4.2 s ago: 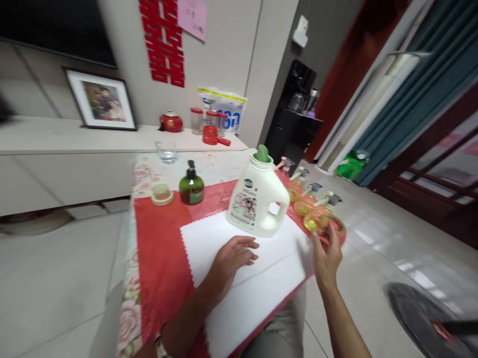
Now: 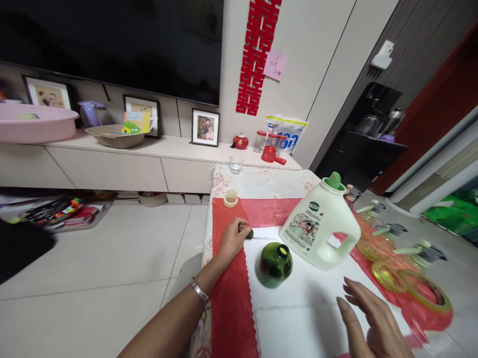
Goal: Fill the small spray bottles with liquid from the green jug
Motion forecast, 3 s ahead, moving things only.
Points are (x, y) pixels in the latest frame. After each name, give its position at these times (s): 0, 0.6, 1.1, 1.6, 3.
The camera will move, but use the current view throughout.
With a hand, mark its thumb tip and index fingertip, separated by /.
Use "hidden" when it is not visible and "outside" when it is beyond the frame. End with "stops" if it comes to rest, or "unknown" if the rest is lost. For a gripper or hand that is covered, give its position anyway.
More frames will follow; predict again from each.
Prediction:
pale green detergent jug: (320, 227) (317, 224) (331, 231) hidden (398, 294)
left hand: (248, 228)/(248, 226) (285, 273)/(268, 236) (283, 282)/(269, 241) (283, 282)/(270, 241) (286, 283)/(272, 239)
right hand: (343, 303)/(347, 284) (339, 245)/(345, 234) (346, 234)/(350, 235) unknown

